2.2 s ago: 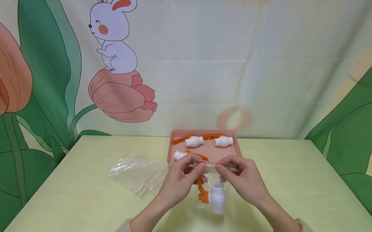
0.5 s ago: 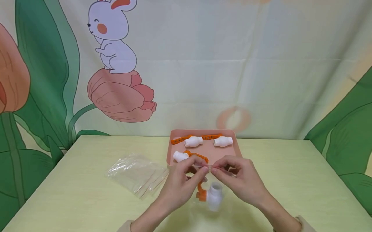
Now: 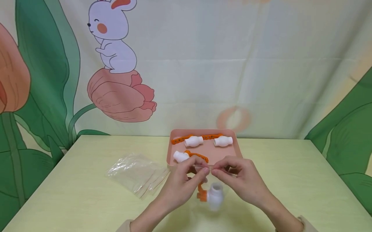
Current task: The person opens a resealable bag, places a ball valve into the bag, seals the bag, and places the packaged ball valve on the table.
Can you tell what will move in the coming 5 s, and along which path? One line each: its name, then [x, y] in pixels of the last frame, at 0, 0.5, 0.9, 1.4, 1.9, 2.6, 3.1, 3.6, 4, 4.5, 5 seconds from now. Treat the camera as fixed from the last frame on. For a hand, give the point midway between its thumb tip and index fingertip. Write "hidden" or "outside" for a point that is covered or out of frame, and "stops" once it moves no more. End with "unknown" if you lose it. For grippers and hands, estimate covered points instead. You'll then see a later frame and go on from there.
clear zip bag with a ball valve inside: [212, 192] [210, 189] [212, 188] [209, 189] [209, 179] [209, 177] [210, 177] [213, 175] [217, 176] [230, 174] [251, 172]
left hand: [203, 163] [198, 160] [202, 162] [198, 160] [192, 156] [193, 156] [193, 157] [196, 158] [198, 158] [193, 159] [192, 168]
right hand: [205, 165] [214, 164] [215, 163] [213, 161] [207, 168] [201, 172] [203, 171] [206, 171] [210, 173] [224, 170] [241, 168]

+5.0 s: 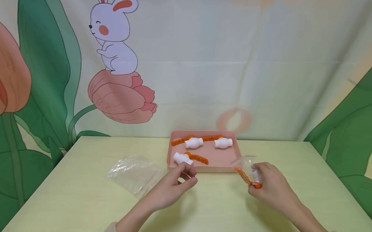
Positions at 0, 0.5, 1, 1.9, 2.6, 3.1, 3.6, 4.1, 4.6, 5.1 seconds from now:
clear zip bag with a ball valve inside: [251, 173] [267, 174] [272, 174] [284, 167] [293, 164] [294, 164] [296, 162] [300, 165] stops
clear resealable plastic bag: [138, 176] [138, 176] [138, 176] [138, 176] [138, 176] [138, 176] [143, 176] [151, 181] [153, 190] [154, 192]
left hand: [192, 170] [182, 171] [177, 175] [172, 174] [167, 171] [157, 168] [159, 177] [158, 182] [161, 189] [159, 190]
right hand: [241, 169] [256, 171] [262, 171] [274, 164] [280, 164] [279, 166] [274, 164] [261, 166] [256, 170] [252, 171]

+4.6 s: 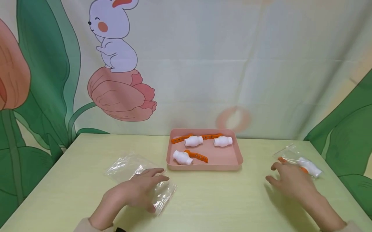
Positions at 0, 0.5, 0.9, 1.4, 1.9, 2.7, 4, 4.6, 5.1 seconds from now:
clear resealable plastic bag: [152, 190] [153, 192] [156, 190] [162, 191] [172, 190] [192, 196] [197, 195] [195, 194] [193, 190]
left hand: [160, 187] [158, 188] [163, 185] [170, 183] [178, 183] [193, 187] [198, 187] [196, 187] [192, 182]
right hand: [256, 168] [252, 170] [247, 172] [230, 178] [217, 184] [203, 186] [199, 186] stops

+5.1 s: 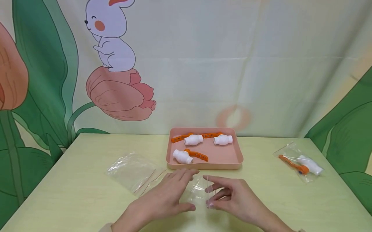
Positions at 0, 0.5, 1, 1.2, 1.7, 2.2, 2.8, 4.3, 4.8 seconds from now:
clear resealable plastic bag: [192, 191] [195, 192] [192, 191] [192, 191] [191, 191] [194, 194] [197, 201] [197, 205] [198, 205]
left hand: [192, 182] [194, 182] [192, 181] [192, 183] [188, 182] [190, 184] [193, 188] [193, 192] [193, 191]
right hand: [200, 183] [200, 183] [198, 182] [198, 181] [207, 175] [205, 160] [198, 152] [188, 156] [187, 151]

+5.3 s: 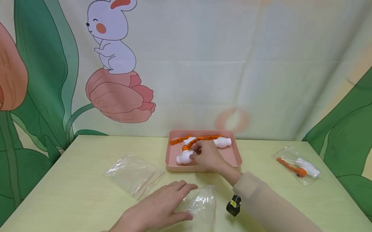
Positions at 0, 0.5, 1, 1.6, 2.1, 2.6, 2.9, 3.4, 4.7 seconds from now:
clear resealable plastic bag: [195, 205] [190, 196] [184, 187] [181, 181] [181, 181] [180, 180] [180, 180] [182, 182] [183, 183]
white ball valve with orange handle: [187, 156] [196, 154] [207, 155] [213, 164] [209, 167] [208, 171] [206, 171] [202, 175] [201, 177]
left hand: [190, 192] [186, 186] [183, 176] [178, 172] [178, 171] [179, 168] [180, 170] [184, 171] [185, 171]
right hand: [187, 150] [195, 148] [207, 150] [213, 157] [210, 161] [209, 163] [207, 164] [204, 167] [204, 168]

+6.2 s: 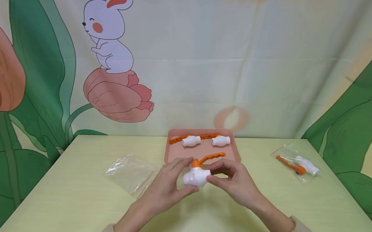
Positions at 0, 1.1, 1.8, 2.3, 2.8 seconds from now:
clear resealable plastic bag: [186, 180] [189, 182] [190, 183] [191, 184] [191, 192]

